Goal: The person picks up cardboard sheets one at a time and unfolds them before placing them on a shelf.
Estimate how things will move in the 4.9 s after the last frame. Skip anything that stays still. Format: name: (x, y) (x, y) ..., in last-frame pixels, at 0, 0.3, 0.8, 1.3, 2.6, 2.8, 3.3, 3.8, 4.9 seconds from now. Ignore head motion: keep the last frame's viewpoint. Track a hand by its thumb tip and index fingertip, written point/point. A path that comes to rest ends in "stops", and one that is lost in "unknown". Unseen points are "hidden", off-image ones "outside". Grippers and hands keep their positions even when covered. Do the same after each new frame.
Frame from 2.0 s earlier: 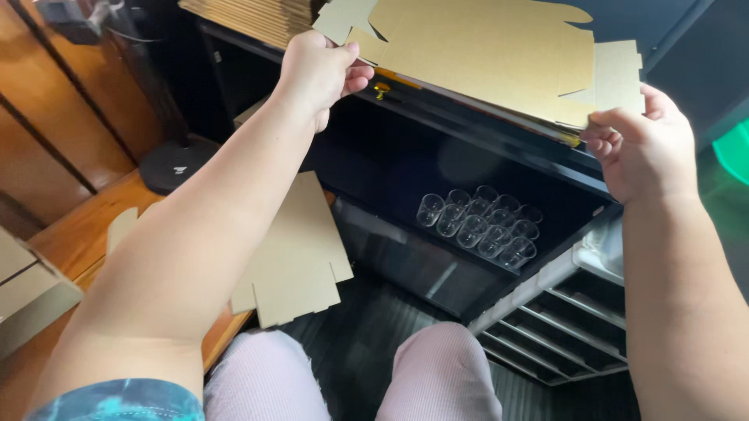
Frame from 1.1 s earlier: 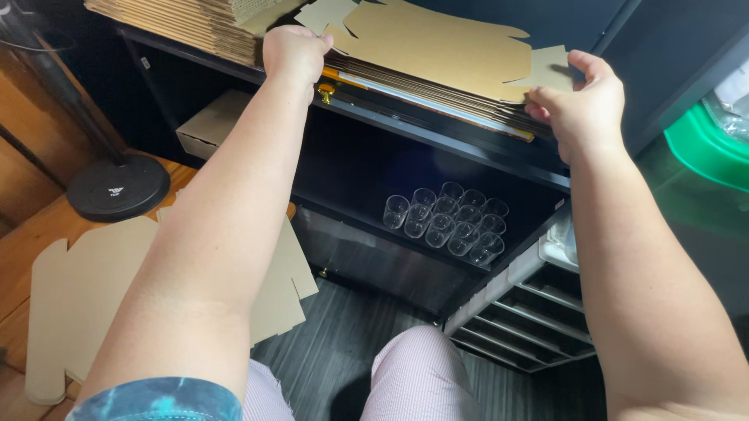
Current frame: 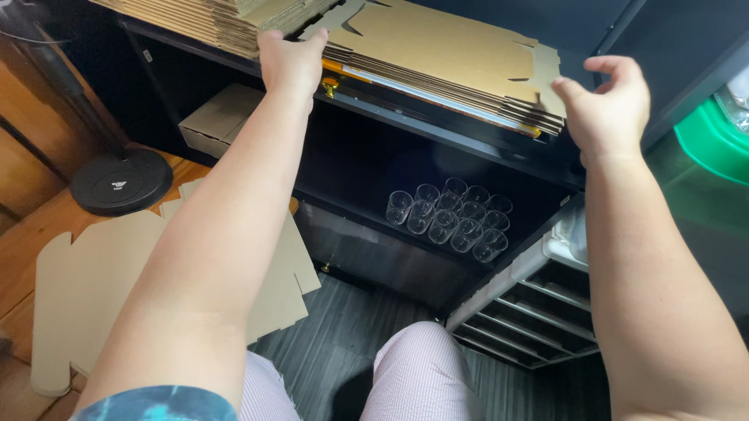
die-cut cardboard sheet: (439, 44) (398, 64) stops
die-cut cardboard sheet: (123, 269) (123, 269) (123, 269) (123, 269) outside outside outside outside (181, 257)
left hand: (321, 30)/(278, 34) (282, 111)/(254, 98) (143, 319)/(130, 315) (66, 376)/(33, 377) (59, 375)/(11, 374) (49, 360)/(11, 366) (55, 339)/(42, 344) (18, 348)/(25, 342) (216, 285)/(201, 277)
right hand: (558, 79)/(587, 65) (549, 76)/(569, 53) (328, 207)/(328, 195) (254, 295)/(248, 276) (229, 307)/(227, 283) (230, 306)/(227, 283) (231, 306)/(228, 283) (232, 307)/(229, 285) (346, 227)/(316, 237)

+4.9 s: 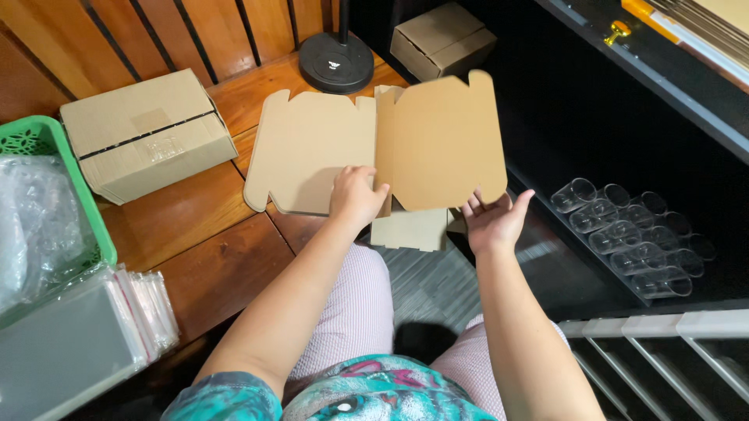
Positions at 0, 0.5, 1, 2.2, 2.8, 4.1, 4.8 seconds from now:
die-cut cardboard sheet: (435, 146) (429, 162) (430, 164) (425, 212) (431, 137) outside outside
left hand: (385, 187)/(374, 174) (392, 188)/(375, 181) (390, 178)/(381, 180) (383, 203)/(397, 170) (316, 164)/(348, 146) outside outside
right hand: (534, 188)/(495, 184) (475, 203)/(486, 195) (473, 208)/(486, 196) (522, 191)/(521, 155) (515, 175)/(530, 149) outside outside

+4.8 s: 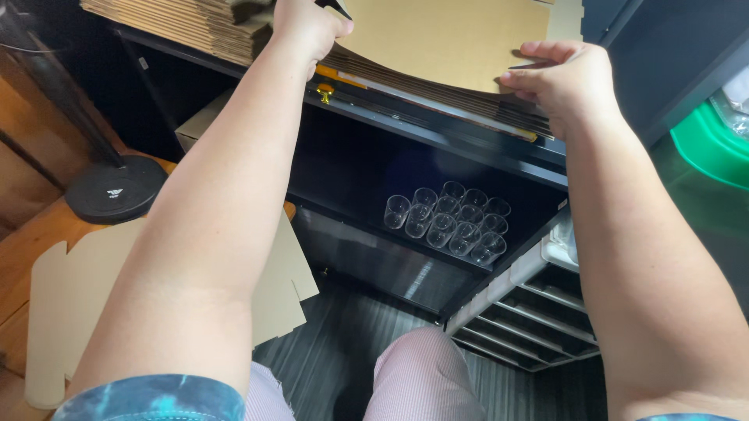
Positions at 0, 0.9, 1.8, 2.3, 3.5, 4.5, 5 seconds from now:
die-cut cardboard sheet: (451, 35) (435, 54) (436, 48) (411, 65) stops
die-cut cardboard sheet: (105, 281) (105, 281) (105, 281) (105, 281) (105, 281) outside outside
left hand: (349, 27)/(328, 0) (352, 45)/(332, 33) (345, 30)/(316, 14) (198, 234)/(176, 216) (56, 394)/(6, 398) (40, 398)/outside (53, 358)/(28, 363)
right hand: (500, 80)/(519, 51) (494, 93)/(508, 81) (516, 61)/(529, 58) (357, 180)/(358, 167) (227, 312)/(221, 290) stops

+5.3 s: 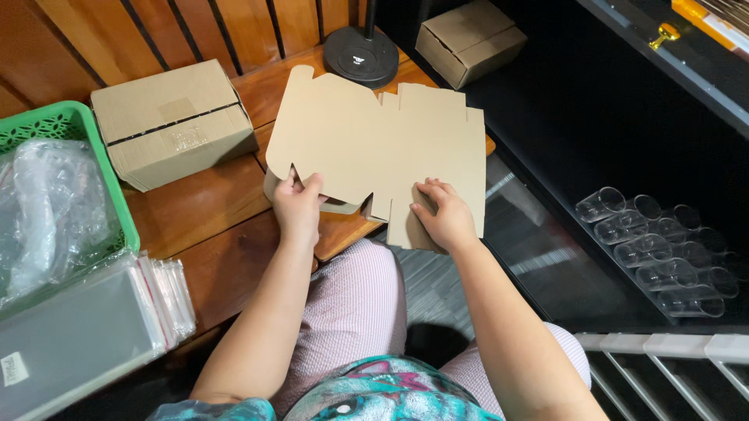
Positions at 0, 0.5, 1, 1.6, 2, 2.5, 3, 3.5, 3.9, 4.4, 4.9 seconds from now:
die-cut cardboard sheet: (380, 152) (401, 146) (457, 141) (455, 160) (457, 160) (416, 124) (429, 135) (461, 134) (718, 87) outside outside
left hand: (320, 174)/(300, 162) (399, 175)/(376, 157) (420, 185)/(413, 179) (426, 172)/(403, 160) (435, 160)/(420, 157) (415, 147)/(397, 148) (354, 134)/(350, 128) (332, 148)/(343, 141) (439, 102)/(426, 133) outside outside
right hand: (414, 207)/(418, 188) (414, 206)/(420, 188) (411, 208)/(433, 190) (443, 201)/(442, 200) (465, 209)/(468, 213) (477, 195)/(494, 187) (491, 204)/(519, 183) (565, 219)/(592, 180) outside outside outside

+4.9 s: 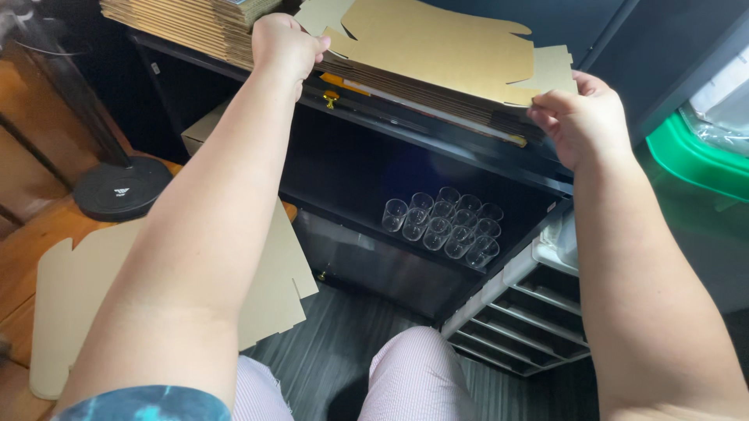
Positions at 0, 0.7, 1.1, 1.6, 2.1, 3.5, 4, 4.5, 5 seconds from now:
die-cut cardboard sheet: (439, 49) (434, 58) (432, 58) (435, 57) (427, 69) hidden hidden hidden hidden
left hand: (322, 42)/(300, 44) (329, 45)/(315, 46) (331, 48)/(315, 51) (325, 46)/(282, 33) (262, 199)/(244, 185) (125, 354)/(113, 348) (94, 382)/(31, 374) (67, 381)/(42, 376) (79, 371)/(57, 352)
right hand: (536, 97)/(547, 75) (522, 98)/(529, 88) (519, 102)/(533, 101) (521, 102)/(546, 100) (438, 150)/(443, 139) (233, 303)/(234, 285) stops

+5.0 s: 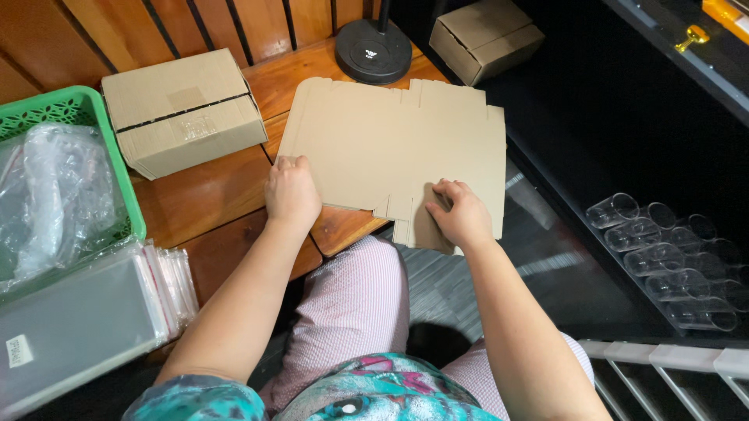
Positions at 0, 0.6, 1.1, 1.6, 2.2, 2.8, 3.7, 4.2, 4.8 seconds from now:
die-cut cardboard sheet: (393, 154) (393, 154) (393, 154) (392, 155) (394, 151) (400, 147) (414, 145) (484, 136) (473, 168)
left hand: (308, 191)/(302, 169) (300, 182)/(294, 161) (296, 179)/(282, 171) (295, 182)/(283, 175) (291, 147)/(291, 149) (291, 127)/(297, 140) (372, 137)/(367, 120) (430, 180)/(418, 166) (427, 189)/(412, 183)
right hand: (428, 207)/(435, 191) (428, 207)/(435, 192) (428, 207)/(435, 191) (429, 206)/(435, 191) (428, 208)/(435, 191) (428, 207)/(435, 190) (432, 204)/(438, 187) (622, 177)/(566, 162) (511, 209)/(530, 198)

